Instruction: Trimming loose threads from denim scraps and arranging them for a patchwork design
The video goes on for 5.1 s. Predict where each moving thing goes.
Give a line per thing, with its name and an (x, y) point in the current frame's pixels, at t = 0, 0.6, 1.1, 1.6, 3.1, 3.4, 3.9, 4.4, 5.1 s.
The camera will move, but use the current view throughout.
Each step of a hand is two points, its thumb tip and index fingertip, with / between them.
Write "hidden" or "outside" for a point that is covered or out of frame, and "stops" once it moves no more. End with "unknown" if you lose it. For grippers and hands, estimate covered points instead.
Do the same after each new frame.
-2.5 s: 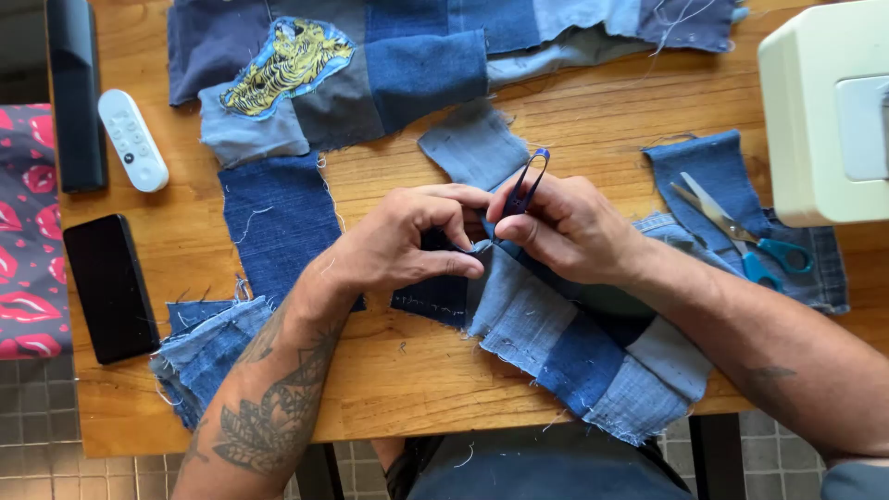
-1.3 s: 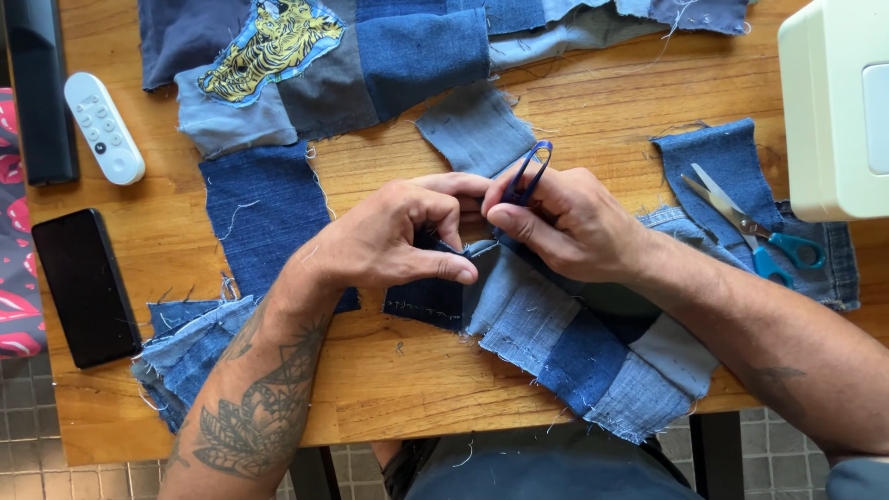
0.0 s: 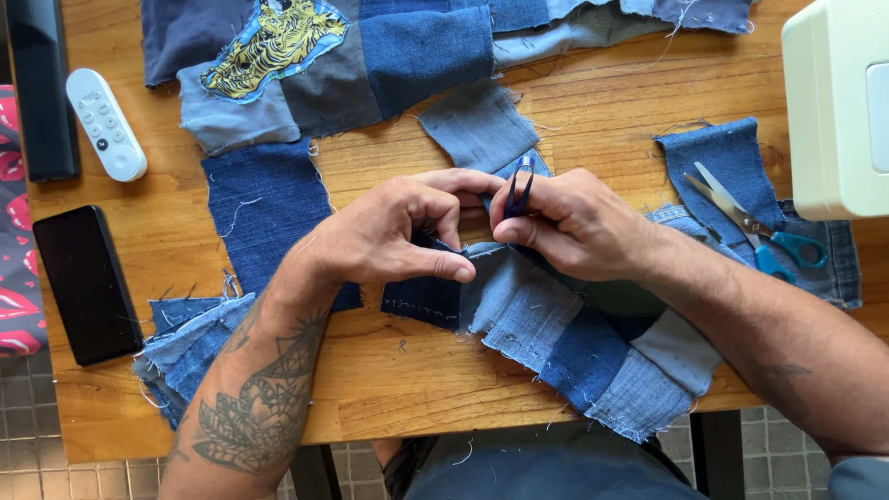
blue thread snips: (517, 194) (520, 188) (523, 186) (522, 191) (572, 199) (570, 170) (521, 183) (525, 201) (530, 207)
small denim patchwork piece: (549, 299) (551, 296) (550, 294) (552, 294) (536, 272) (530, 256) (507, 261) (508, 270) (510, 271)
left hand: (477, 280)/(467, 261) (473, 281)/(463, 264) (472, 287)/(462, 267) (471, 287)/(459, 270) (479, 239)/(460, 246) (469, 225)/(451, 232) (465, 232)/(445, 231) (474, 241)/(452, 243) (472, 241)/(453, 246)
right hand: (496, 227)/(494, 223) (499, 220)/(498, 219) (505, 218)/(504, 219) (503, 220)/(499, 227) (539, 209)/(516, 194) (583, 187)/(585, 168) (511, 211)/(491, 185) (516, 217)/(486, 193) (524, 211)/(488, 196)

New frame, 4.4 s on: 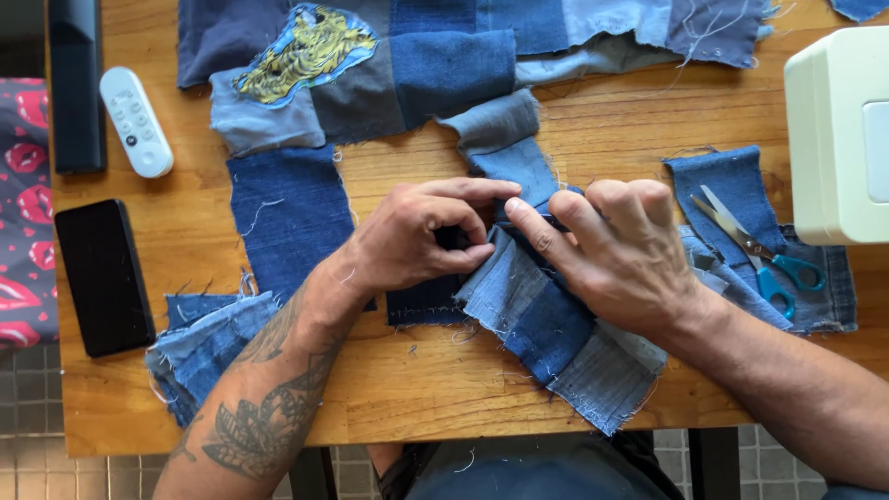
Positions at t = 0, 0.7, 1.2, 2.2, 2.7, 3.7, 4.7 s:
blue thread snips: (547, 212) (552, 218) (548, 215) (544, 214) (556, 219) (548, 222) (563, 232)
left hand: (494, 249)/(473, 250) (493, 249)/(475, 253) (494, 252)/(476, 255) (495, 256)/(479, 259) (496, 257)/(477, 263) (500, 288)/(481, 283) (497, 305)/(479, 308)
right hand: (538, 228)/(510, 203) (546, 222)/(512, 206) (539, 226)/(511, 206) (540, 225)/(513, 209) (557, 220)/(518, 210) (554, 230)/(519, 220) (570, 223)/(529, 224)

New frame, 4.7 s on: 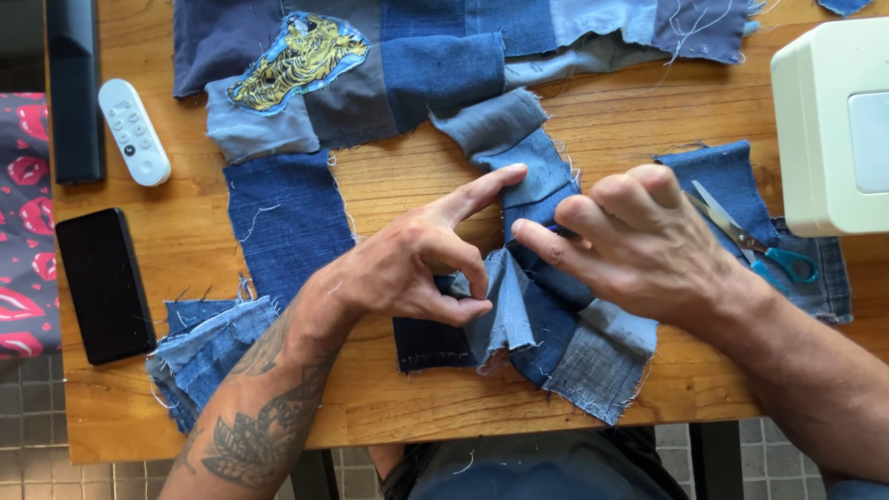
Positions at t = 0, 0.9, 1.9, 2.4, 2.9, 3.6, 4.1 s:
blue thread snips: (553, 231) (548, 280) (537, 368) (526, 217) (526, 227) stops
small denim patchwork piece: (528, 278) (510, 240) (516, 256) (504, 258) stops
left hand: (489, 305)/(472, 308) (489, 260)/(472, 264) (495, 274)/(503, 233) (499, 264)/(502, 199) (501, 269)/(506, 205) (504, 280)/(512, 204) (500, 276)/(507, 196)
right hand: (559, 222)/(519, 224) (509, 268)/(528, 246) (510, 318)/(503, 311) (534, 227)/(517, 197) (545, 224)/(512, 212) (549, 229)/(517, 218) (558, 224)/(515, 216)

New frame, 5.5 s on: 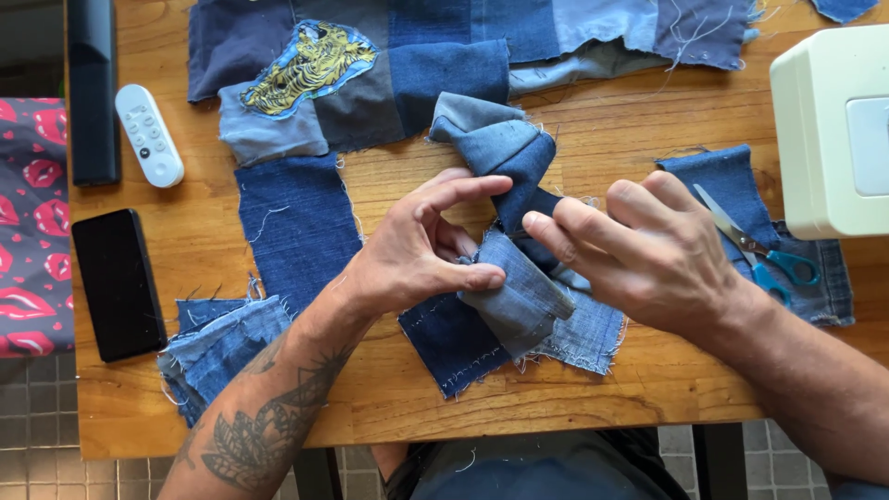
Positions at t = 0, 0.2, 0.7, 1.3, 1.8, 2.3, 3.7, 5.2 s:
blue thread snips: hidden hidden hidden hidden hidden (553, 299) (527, 246) (527, 264)
small denim patchwork piece: (514, 261) (516, 263) (518, 262) (515, 261) (518, 264) (512, 232) (508, 260) (509, 268)
left hand: (504, 282)/(511, 184) (505, 287)/(514, 188) (505, 289)/(512, 180) (505, 290)/(513, 180) (509, 296)/(519, 187) (487, 239)/(485, 154) (506, 280)/(512, 202) (510, 302)/(525, 214)
right hand: (550, 224)/(530, 216) (549, 231)/(526, 216) (547, 221)/(536, 217) (546, 225)/(526, 214) (521, 231)/(540, 228) (529, 280)/(528, 261) (534, 257)/(524, 226) (567, 236)/(528, 239)

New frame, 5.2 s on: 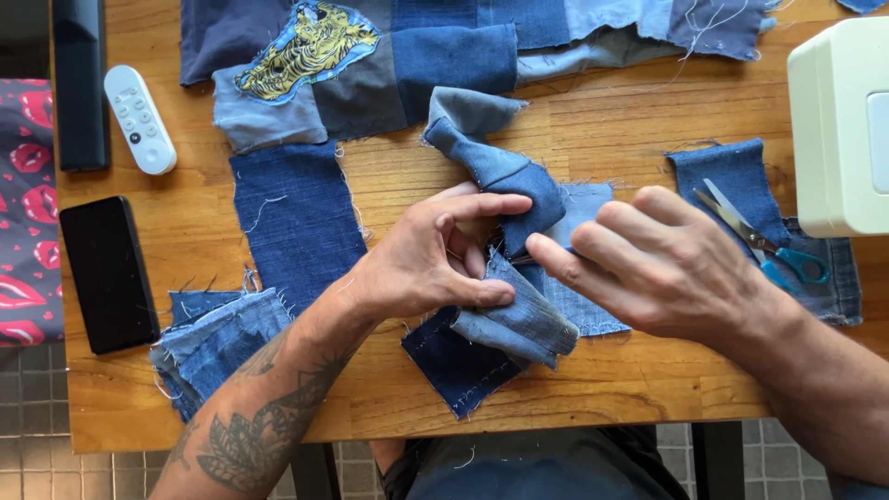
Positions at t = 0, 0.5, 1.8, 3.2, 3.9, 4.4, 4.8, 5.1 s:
blue thread snips: (533, 260) (529, 262) (539, 255) (554, 268) (540, 381) (536, 252) (532, 259) (540, 256)
small denim patchwork piece: (514, 264) (515, 265) (518, 261) (509, 242) (518, 260) stops
left hand: (514, 299)/(531, 208) (518, 302)/(535, 214) (513, 312)/(527, 182) (512, 286)/(478, 118) (503, 274)/(510, 178) (503, 294)/(524, 188) stops
right hand: (575, 232)/(536, 235) (563, 245)/(530, 239) (569, 236)/(547, 235) (521, 318)/(548, 229) (513, 340)/(516, 329) (547, 261)/(540, 226) (548, 261)/(535, 233) (557, 257)/(544, 228)

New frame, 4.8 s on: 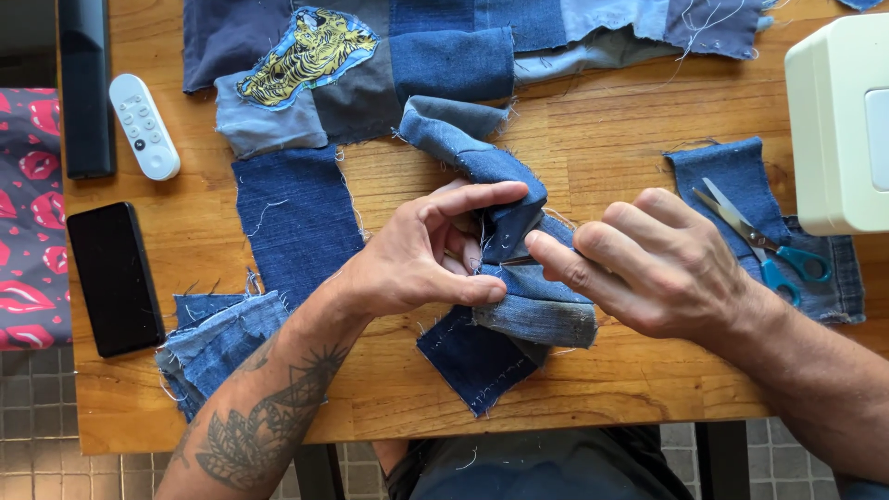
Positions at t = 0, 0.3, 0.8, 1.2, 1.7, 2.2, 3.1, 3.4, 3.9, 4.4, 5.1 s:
blue thread snips: (528, 260) (535, 257) (525, 266) (524, 269) (523, 269) (525, 266) (531, 262) (527, 268) (530, 271) (528, 271) (549, 309)
small denim patchwork piece: (508, 267) (510, 265) (506, 268) (507, 271) (507, 270) (507, 271) (508, 270) (510, 270) (509, 272) (507, 272) (496, 248)
left hand: (503, 296)/(523, 191) (501, 297)/(523, 188) (504, 301)/(527, 199) (506, 304)/(531, 201) (502, 309)/(528, 189) (501, 317)/(528, 187) (495, 320)/(518, 179) (498, 323)/(523, 182) (497, 326)/(522, 181) (495, 327)/(523, 182) (496, 273)/(465, 116)
right hand: (544, 262)/(530, 235) (552, 258)/(539, 229) (560, 253)/(532, 240) (563, 259)/(531, 246) (570, 260)/(529, 245) (563, 259)/(531, 246) (562, 259)/(537, 239) (558, 256)/(534, 246) (561, 257)/(536, 244) (563, 262)/(533, 246) (538, 290)/(531, 245)

